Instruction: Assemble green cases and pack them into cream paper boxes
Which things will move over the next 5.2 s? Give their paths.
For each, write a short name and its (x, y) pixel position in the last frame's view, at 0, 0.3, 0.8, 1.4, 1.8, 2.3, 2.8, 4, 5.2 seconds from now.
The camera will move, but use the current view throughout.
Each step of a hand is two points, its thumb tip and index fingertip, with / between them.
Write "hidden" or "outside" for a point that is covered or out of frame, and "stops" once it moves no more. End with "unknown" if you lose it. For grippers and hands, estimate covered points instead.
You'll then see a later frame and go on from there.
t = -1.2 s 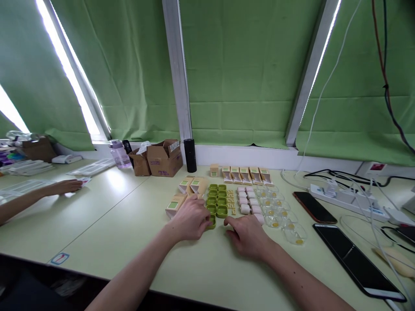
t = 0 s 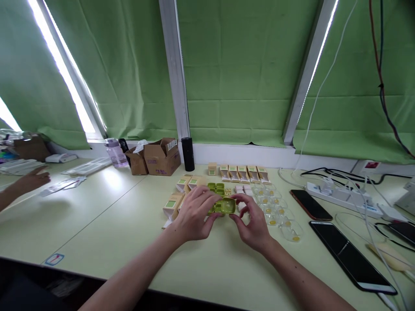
green square case base: (228, 206) (230, 203) (229, 204) (227, 203) (227, 206) (231, 205) (227, 209) (218, 194) (225, 201)
left hand: (218, 212)/(224, 202) (220, 210)/(232, 194) (223, 211)/(228, 199) (222, 204)/(222, 200) (223, 202)/(221, 206) (220, 209)/(228, 197) (222, 211)/(231, 202) (222, 204)/(216, 188) (226, 211)/(222, 194)
right hand: (234, 214)/(233, 198) (236, 212)/(236, 196) (234, 212)/(235, 196) (231, 216)/(233, 194) (231, 215)/(229, 198) (232, 213)/(232, 201) (235, 207)/(232, 199) (236, 212)/(231, 215) (239, 197)/(238, 199)

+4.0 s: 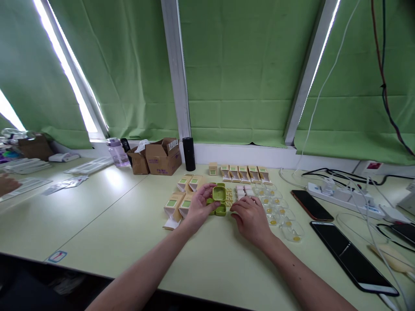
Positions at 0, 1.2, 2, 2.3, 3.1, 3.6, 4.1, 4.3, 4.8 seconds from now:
green square case base: (219, 194) (226, 201) (227, 206) (227, 207) (227, 208) (227, 209) (227, 203) (226, 203) (229, 201)
small yellow ring handle: hidden (236, 199) (231, 205) hidden hidden hidden (227, 203) (226, 203) (223, 201)
left hand: (222, 203)/(216, 187) (226, 210)/(223, 194) (228, 215)/(228, 198) (229, 216)/(230, 200) (230, 217)/(230, 201) (230, 218)/(232, 202) (227, 212)/(226, 197) (226, 211)/(225, 196) (222, 204)/(223, 199)
right hand: (236, 212)/(231, 214) (240, 197)/(238, 199) (237, 208)/(231, 206) (236, 207)/(231, 206) (235, 208)/(231, 209) (234, 208)/(231, 210) (236, 212)/(230, 202) (234, 213)/(229, 195) (235, 210)/(233, 195)

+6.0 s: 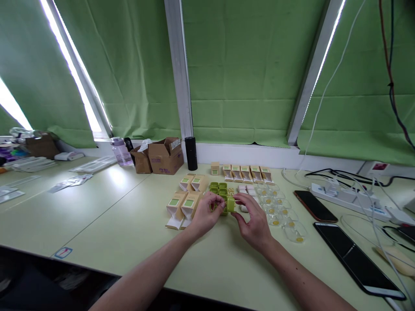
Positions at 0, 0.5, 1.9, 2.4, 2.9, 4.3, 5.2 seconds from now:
small yellow ring handle: (224, 204) (224, 204) hidden hidden hidden (228, 194) (229, 207)
left hand: (225, 203)/(224, 206) (224, 203)/(224, 206) (224, 206)/(225, 193) (229, 210)/(232, 196) (228, 209)/(231, 197) (225, 208)/(228, 193) (226, 210)/(233, 198)
right hand: (235, 211)/(233, 198) (235, 211)/(233, 198) (239, 210)/(234, 194) (237, 212)/(230, 204) (236, 212)/(227, 203) (238, 208)/(235, 200) (239, 199)/(238, 200)

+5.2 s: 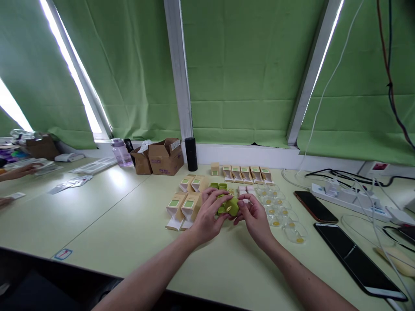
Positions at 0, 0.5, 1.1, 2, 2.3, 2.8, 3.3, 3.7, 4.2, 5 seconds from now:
green square case base: (232, 206) (227, 198) (220, 190) (220, 191) (222, 193) (223, 196) (225, 198) (228, 201) (231, 205) (230, 204)
small yellow ring handle: (229, 208) (221, 197) (213, 190) (213, 190) (215, 194) (217, 197) (218, 199) (220, 201) (223, 204) (224, 203)
pale pink rounded insert: hidden hidden hidden (245, 197) (241, 199) (243, 200) (240, 200) (237, 202) stops
left hand: (226, 211)/(233, 199) (228, 206)/(226, 192) (220, 196)/(222, 191) (218, 197)/(217, 185) (222, 200)/(220, 184) (225, 206)/(221, 188) (228, 207)/(223, 192) (230, 211)/(228, 195) (232, 215)/(230, 198) (232, 214)/(231, 197)
right hand: (239, 200)/(238, 201) (250, 192)/(245, 196) (259, 214)/(257, 210) (246, 197)/(245, 198) (246, 197)/(242, 196) (242, 202)/(241, 194) (238, 201)/(236, 196) (236, 202)/(234, 200) (235, 202)/(233, 204) (234, 202)/(231, 199)

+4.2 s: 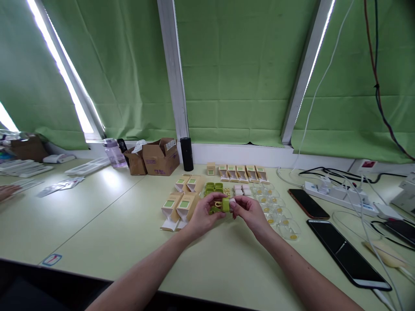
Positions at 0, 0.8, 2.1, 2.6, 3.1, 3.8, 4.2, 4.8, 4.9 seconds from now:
pale pink rounded insert: (232, 204) (230, 203) (228, 207) (226, 205) (226, 205) (223, 205) (223, 205) (227, 200) (229, 197)
left hand: (227, 215)/(225, 197) (227, 214)/(227, 197) (228, 206)/(232, 197) (226, 204)/(227, 195) (225, 205)/(227, 194) (228, 206)/(229, 197) (227, 205)/(229, 197) (221, 199)/(225, 192) (218, 198)/(221, 189)
right hand: (230, 202)/(228, 203) (229, 201)/(226, 199) (228, 212)/(222, 200) (230, 210)/(222, 196) (229, 210)/(223, 195) (229, 211)/(221, 199) (229, 211)/(221, 199) (228, 209)/(229, 196) (229, 207)/(231, 194)

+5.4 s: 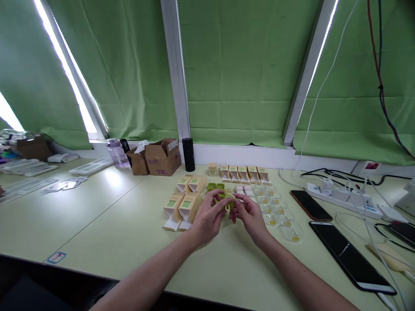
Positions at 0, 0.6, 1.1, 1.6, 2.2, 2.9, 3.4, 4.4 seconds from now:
green square case base: (228, 200) (226, 201) (220, 199) (215, 192) (214, 190) (212, 189) (214, 190) (221, 197)
small yellow ring handle: (230, 195) hidden hidden hidden hidden (207, 186) (208, 186) (215, 191)
pale pink rounded insert: hidden hidden (225, 200) (219, 193) (218, 193) (216, 192) (217, 193) (224, 201)
clear plastic cover with yellow sticker: (291, 231) (291, 231) (291, 231) (291, 231) (281, 219) (233, 199) (230, 207) (229, 205)
left hand: (221, 210)/(233, 199) (225, 210)/(227, 194) (225, 201)/(222, 198) (215, 193)/(217, 196) (213, 192)/(216, 195) (211, 191)/(215, 193) (214, 193)/(215, 192) (221, 199)/(221, 193)
right hand: (234, 199)/(230, 197) (237, 200)/(230, 201) (245, 193)/(241, 192) (291, 212)/(288, 210) (286, 226)/(286, 226) (237, 196)/(239, 189) (227, 216)/(231, 195) (226, 207)/(235, 194)

